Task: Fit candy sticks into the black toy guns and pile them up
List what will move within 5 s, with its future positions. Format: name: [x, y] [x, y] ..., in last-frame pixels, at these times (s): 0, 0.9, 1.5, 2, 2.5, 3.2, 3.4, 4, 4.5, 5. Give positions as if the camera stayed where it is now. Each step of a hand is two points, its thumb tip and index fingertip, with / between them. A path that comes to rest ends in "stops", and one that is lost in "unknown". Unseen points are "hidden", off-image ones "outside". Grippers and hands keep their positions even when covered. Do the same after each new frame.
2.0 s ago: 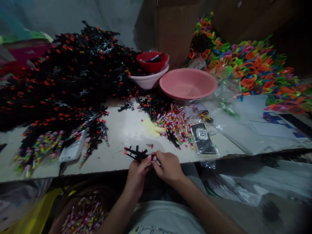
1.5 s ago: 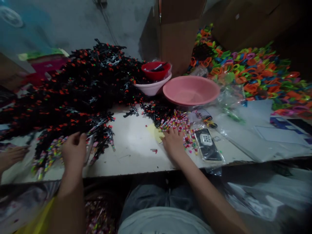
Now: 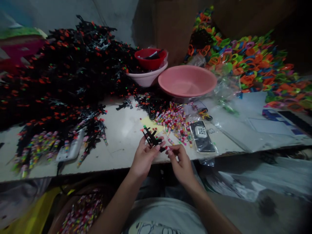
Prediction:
black toy gun: [152, 138] [147, 149] [77, 120] hidden hidden hidden hidden hidden hidden hidden
black toy gun: hidden hidden hidden hidden [146, 122] [142, 147] [142, 149] [142, 154] [74, 132] hidden
candy stick: [169, 151] [161, 157] hidden hidden hidden hidden hidden hidden hidden hidden
candy stick: hidden hidden hidden [163, 147] [163, 145] [161, 153] [162, 154] [158, 160] hidden hidden
left hand: [161, 145]/[152, 134] [158, 152]/[152, 145] [77, 126]/[68, 118] [158, 116]/[156, 109] [141, 132]/[143, 125] [154, 152]/[152, 147] [155, 153]/[152, 148] [155, 156]/[155, 153] [80, 131]/[77, 129] [141, 136]/[141, 127]
right hand: [170, 151]/[168, 149] [159, 158]/[162, 159] [173, 140]/[175, 141] [166, 150]/[162, 147] [166, 149]/[162, 144] [162, 154]/[160, 151] [163, 154]/[161, 153] [156, 161]/[157, 163] [178, 140]/[180, 136] [172, 143]/[175, 141]

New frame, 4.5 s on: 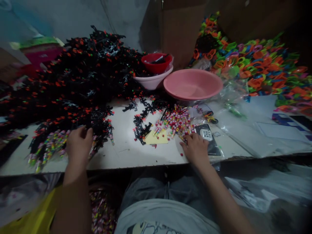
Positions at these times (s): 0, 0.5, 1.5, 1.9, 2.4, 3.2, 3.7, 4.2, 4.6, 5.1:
black toy gun: hidden [146, 132] [149, 149] [147, 150] [145, 152] hidden hidden hidden hidden hidden
black toy gun: hidden hidden hidden hidden hidden [139, 136] [142, 137] [145, 145] [144, 147] [144, 148]
candy stick: hidden [178, 144] [168, 150] [166, 154] [160, 160] hidden hidden hidden hidden hidden
candy stick: hidden hidden hidden hidden hidden hidden [165, 147] [162, 154] [162, 154] [159, 154]
left hand: [90, 130]/[87, 128] [146, 137]/[146, 128] [160, 152]/[160, 148] [159, 155]/[156, 148] [157, 156]/[156, 154] [120, 133]/[114, 128] [146, 141]/[142, 136] [157, 151]/[148, 142] [158, 153]/[148, 146] [155, 150]/[151, 146]
right hand: [183, 142]/[185, 138] [177, 144]/[180, 143] [165, 154]/[167, 147] [167, 155]/[164, 155] [158, 161]/[159, 163] [173, 142]/[175, 141] [166, 150]/[163, 148] [164, 153]/[161, 153] [164, 154]/[160, 155] [157, 158]/[158, 156]

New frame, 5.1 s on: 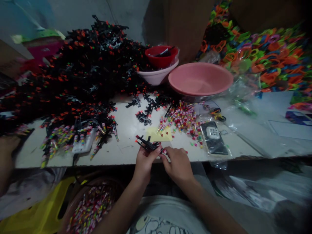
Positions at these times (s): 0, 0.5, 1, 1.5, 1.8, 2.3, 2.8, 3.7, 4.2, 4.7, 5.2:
black toy gun: [148, 145] [101, 124] hidden hidden hidden hidden hidden hidden hidden hidden hidden
black toy gun: hidden hidden [141, 117] [138, 125] [152, 139] [152, 138] [149, 144] [134, 129] hidden hidden hidden
black toy gun: hidden hidden hidden [144, 123] [144, 123] [144, 123] [144, 123] [144, 123] [144, 123] [141, 121] [149, 141]
candy stick: hidden hidden hidden [172, 142] [159, 148] [167, 149] [164, 150] hidden hidden hidden hidden
candy stick: hidden hidden hidden hidden hidden hidden hidden hidden hidden [167, 126] [167, 145]
left hand: [160, 147]/[156, 143] [109, 124]/[108, 124] [140, 119]/[133, 112] [140, 128]/[138, 117] [151, 144]/[151, 130] [160, 145]/[159, 140] [162, 150]/[159, 145] [138, 136]/[135, 135] unknown
right hand: [161, 155]/[162, 153] [164, 129]/[165, 127] [168, 131]/[167, 126] [175, 146]/[171, 143] [161, 149]/[158, 149] [168, 150]/[165, 149] [167, 151]/[163, 151] [160, 155]/[162, 145] [170, 135]/[167, 131] [167, 129]/[166, 124] [169, 149]/[166, 145]

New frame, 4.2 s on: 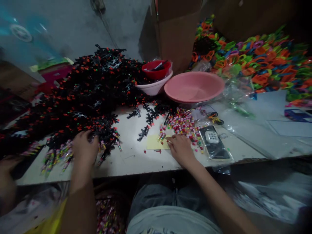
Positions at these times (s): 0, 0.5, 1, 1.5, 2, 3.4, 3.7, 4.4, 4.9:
black toy gun: [144, 133] [141, 131] [145, 151] [146, 155] [146, 155] [89, 139] [101, 134] hidden hidden
candy stick: hidden [167, 134] [167, 153] [167, 157] [167, 156] hidden hidden hidden hidden
right hand: [170, 143]/[167, 139] [167, 137]/[166, 132] [169, 157]/[166, 153] [170, 161]/[167, 159] [171, 162]/[168, 162] [177, 138]/[177, 136] [175, 139]/[175, 137] [170, 155]/[166, 151] [170, 156]/[167, 153]

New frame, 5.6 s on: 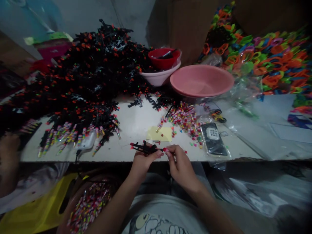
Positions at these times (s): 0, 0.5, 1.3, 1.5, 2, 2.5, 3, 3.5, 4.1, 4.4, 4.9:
black toy gun: [145, 148] [147, 152] [76, 123] hidden hidden hidden hidden hidden hidden hidden hidden
black toy gun: [136, 102] [136, 102] [136, 102] [136, 102] [136, 100] [142, 124] [152, 135] [153, 139] [152, 141] [150, 144] [124, 131]
black toy gun: hidden hidden hidden hidden hidden [150, 126] [157, 137] [175, 140] stops
candy stick: [166, 150] [164, 156] hidden hidden hidden hidden hidden hidden hidden hidden hidden
candy stick: hidden hidden hidden hidden hidden [174, 132] [172, 142] [168, 147] [170, 149] [166, 149] [133, 145]
left hand: [161, 151]/[156, 149] [160, 153]/[160, 151] [85, 121]/[78, 128] [86, 115]/[76, 113] [134, 106]/[133, 103] [141, 130]/[141, 129] [158, 142]/[154, 136] [163, 145]/[159, 140] [165, 148]/[161, 143] [163, 147]/[160, 145] [132, 136]/[130, 136]
right hand: [169, 154]/[166, 153] [161, 158]/[166, 159] [180, 131]/[180, 128] [176, 130]/[176, 125] [174, 130]/[174, 129] [172, 136]/[173, 130] [173, 143]/[170, 141] [170, 149]/[167, 147] [173, 150]/[167, 148] [166, 153]/[165, 147] [155, 158]/[156, 146]

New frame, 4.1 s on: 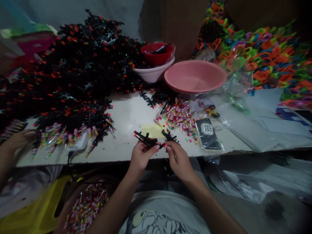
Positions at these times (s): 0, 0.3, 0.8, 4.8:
black toy gun: [147, 140] [145, 143] [118, 131] hidden
candy stick: [166, 146] [161, 147] [128, 144] hidden
left hand: [160, 146]/[156, 141] [158, 145]/[155, 143] [127, 135]/[124, 136] [117, 129]/[124, 122]
right hand: [168, 147]/[163, 146] [161, 151]/[160, 145] [150, 157]/[152, 144] [137, 106]/[137, 107]

